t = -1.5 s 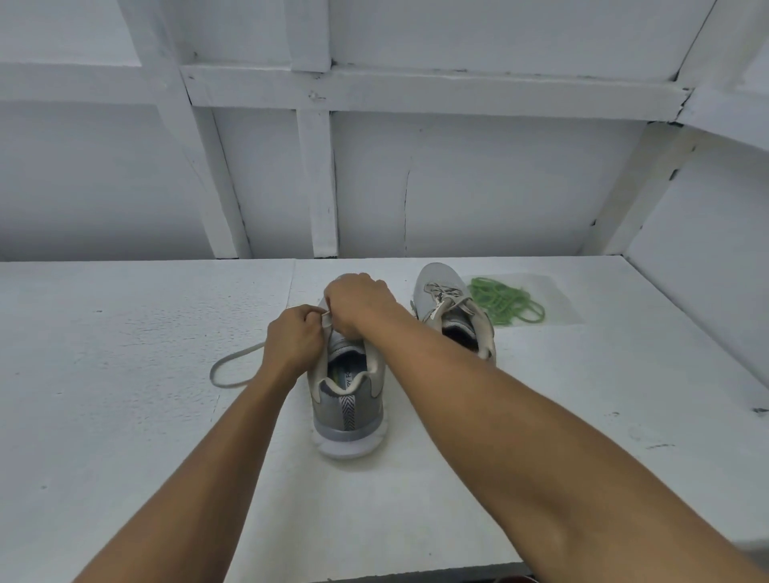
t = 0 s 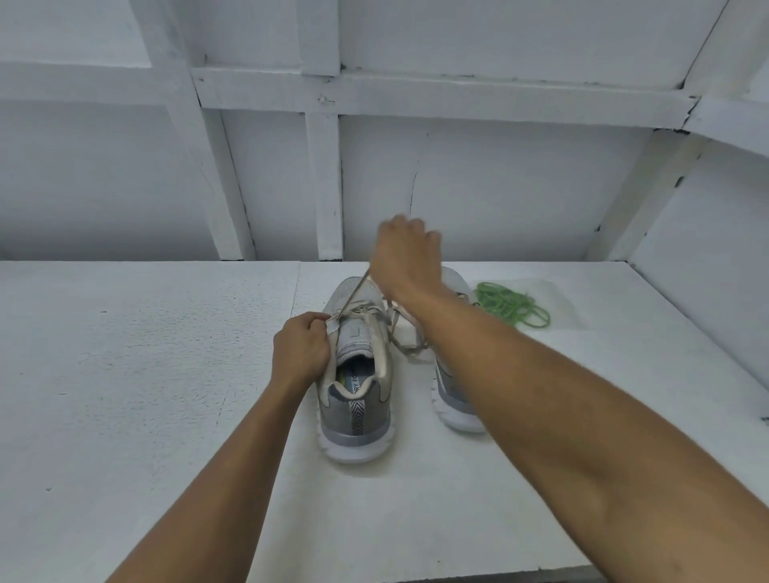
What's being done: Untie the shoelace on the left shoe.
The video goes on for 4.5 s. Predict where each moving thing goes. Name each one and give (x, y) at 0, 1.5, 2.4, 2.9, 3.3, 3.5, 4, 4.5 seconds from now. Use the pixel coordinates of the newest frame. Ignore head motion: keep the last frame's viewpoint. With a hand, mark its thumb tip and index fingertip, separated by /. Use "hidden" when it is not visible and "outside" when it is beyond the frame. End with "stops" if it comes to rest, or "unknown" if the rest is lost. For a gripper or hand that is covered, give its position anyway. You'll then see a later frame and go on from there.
beige flat shoelace: (364, 295) (338, 316) (365, 306) (376, 309) (357, 306) (374, 309) (366, 310) (331, 291)
left hand: (311, 320)/(329, 317) (311, 321)/(329, 318) (346, 292)/(357, 295) (371, 318)/(366, 317) (345, 273)/(342, 273) (369, 315)/(357, 311) (368, 299)/(365, 290) (300, 255)/(283, 242)
right hand: (390, 250)/(386, 235) (351, 308)/(346, 302) (360, 317)/(374, 325) (392, 321)/(375, 325) stops

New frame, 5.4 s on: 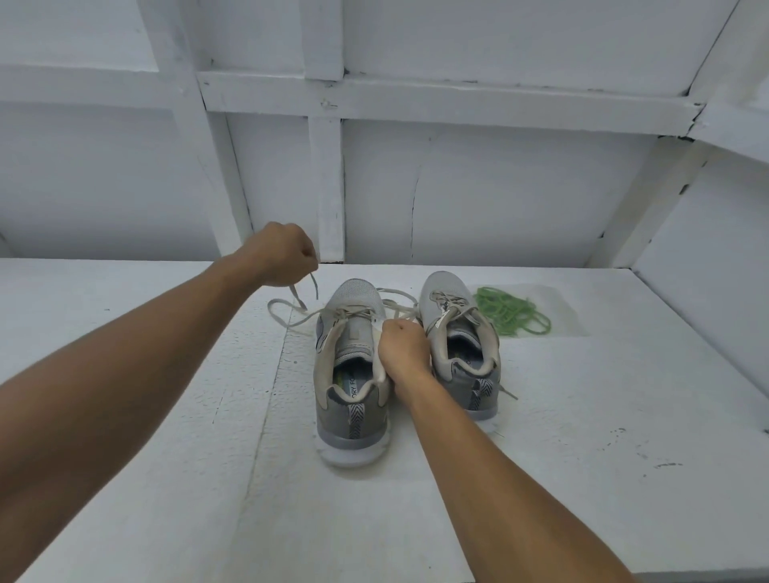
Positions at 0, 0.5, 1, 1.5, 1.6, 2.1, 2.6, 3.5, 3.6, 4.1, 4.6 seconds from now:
beige flat shoelace: (300, 308) (299, 331) (349, 311) (330, 316) (332, 315) (334, 315) (342, 312) (362, 300) (367, 295) (346, 310) (365, 297)
left hand: (308, 261)/(312, 272) (321, 299)/(317, 302) (339, 306)/(331, 321) (324, 311)/(330, 323) stops
right hand: (393, 325)/(379, 334) (394, 325)/(379, 335) (365, 307)/(368, 306) (341, 309)/(339, 298) (342, 304)/(341, 296) (348, 307)/(347, 298) (352, 303)/(351, 298) (390, 263)/(381, 261) (406, 247)/(403, 238) (355, 301)/(351, 301) (385, 266)/(377, 271)

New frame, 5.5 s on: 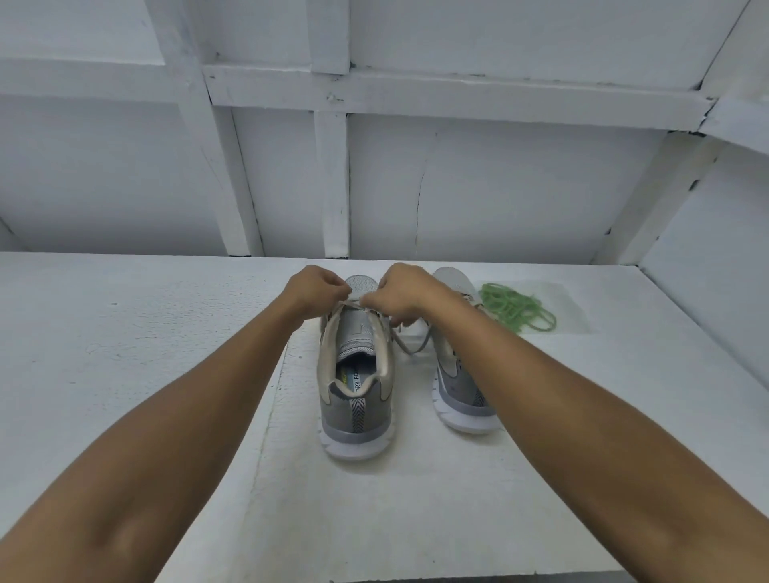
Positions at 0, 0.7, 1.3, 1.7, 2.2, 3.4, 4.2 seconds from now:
beige flat shoelace: (354, 304) (380, 303) (384, 303) (380, 305) (332, 294) (338, 294) (383, 303)
left hand: (344, 290)/(350, 292) (376, 310)/(366, 309) (380, 314)/(366, 311) (376, 310)/(368, 308) (296, 263)/(287, 262) (325, 262)/(320, 257) (371, 307)/(368, 308)
right hand: (363, 297)/(384, 309) (389, 315)/(386, 316) (394, 314)/(391, 312) (389, 313)/(379, 327) (385, 319)/(381, 318) (392, 321)/(389, 320) (392, 292)/(378, 294)

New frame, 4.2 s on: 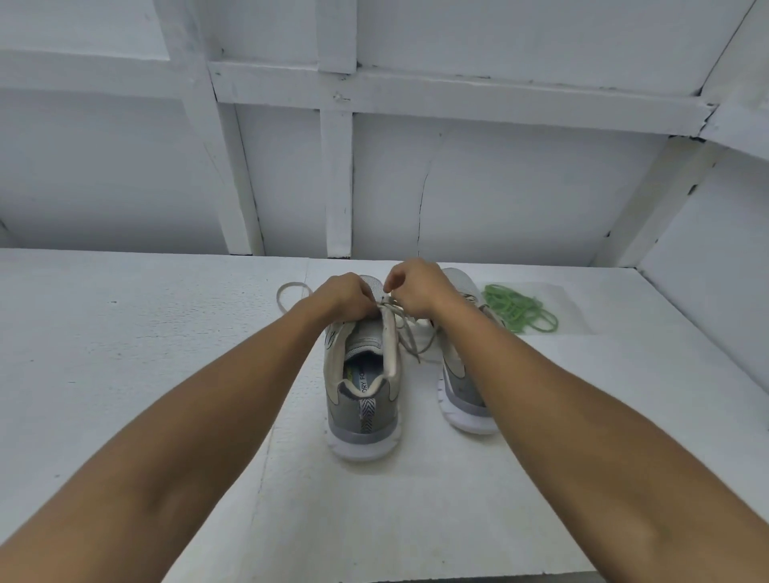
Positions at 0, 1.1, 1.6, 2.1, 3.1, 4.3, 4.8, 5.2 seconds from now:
beige flat shoelace: (388, 303) (378, 306) (315, 302) (313, 309) (402, 286) (397, 289) (400, 300) (403, 326)
left hand: (376, 307)/(373, 308) (378, 307)/(373, 305) (305, 255)/(311, 270) (296, 288)/(286, 274) (341, 304)/(349, 303) (338, 311)/(337, 317) stops
right hand: (398, 292)/(384, 294) (400, 316)/(391, 320) unknown

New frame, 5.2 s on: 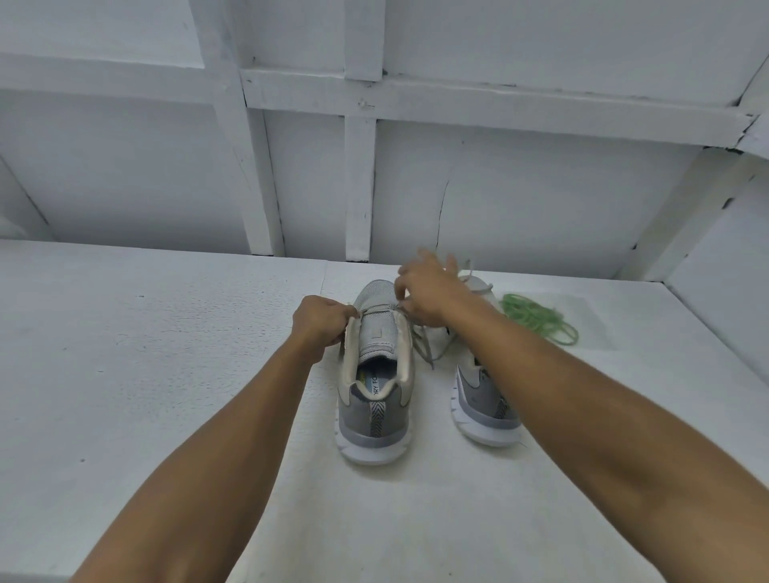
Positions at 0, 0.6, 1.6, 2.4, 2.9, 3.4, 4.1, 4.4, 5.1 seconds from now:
beige flat shoelace: (418, 332) (447, 280) (454, 329) (430, 311) (440, 285) (450, 280) (501, 242) (463, 241) (458, 307)
left hand: (355, 314)/(354, 318) (359, 306)/(354, 319) (457, 288)/(469, 313) (419, 282)/(407, 311) (421, 245)/(426, 271) (447, 241)/(459, 259) (474, 261)/(473, 310) (446, 159)/(499, 220) (483, 234)/(470, 336)
right hand: (408, 302)/(400, 296) (483, 204)/(484, 210) (479, 320)/(470, 323) (445, 288)/(436, 291) (439, 230)/(428, 227) (477, 240)/(470, 230) (533, 206)/(522, 219) (469, 300)/(448, 300) (520, 268)/(507, 274)

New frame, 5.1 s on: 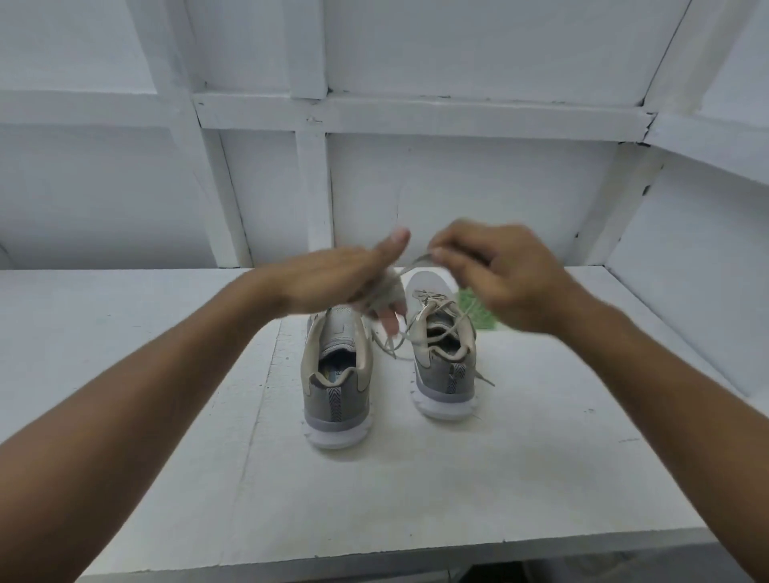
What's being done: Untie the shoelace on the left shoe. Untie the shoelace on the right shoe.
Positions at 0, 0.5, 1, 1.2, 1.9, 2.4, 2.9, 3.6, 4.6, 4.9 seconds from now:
beige flat shoelace: (389, 288) (395, 295) (405, 298) (408, 250) (404, 315) (403, 308) (420, 313) (534, 335) (543, 360) (543, 360)
left hand: (399, 222)/(405, 314) (394, 226)/(417, 326) (435, 251)/(423, 322) (410, 217)/(409, 257) (404, 282)/(430, 321) (407, 279)/(395, 327) (427, 285)/(429, 334) (429, 318)/(408, 309) (424, 334)/(430, 336) (431, 335)/(435, 346)
right hand: (437, 250)/(430, 257) (440, 237)/(439, 249) (441, 255)/(439, 262) (425, 266)/(420, 256) (405, 329)/(426, 279) (422, 328)/(397, 327) (436, 321)/(432, 320) (544, 330)/(544, 328) (454, 325)/(458, 311) (462, 333)/(456, 312)

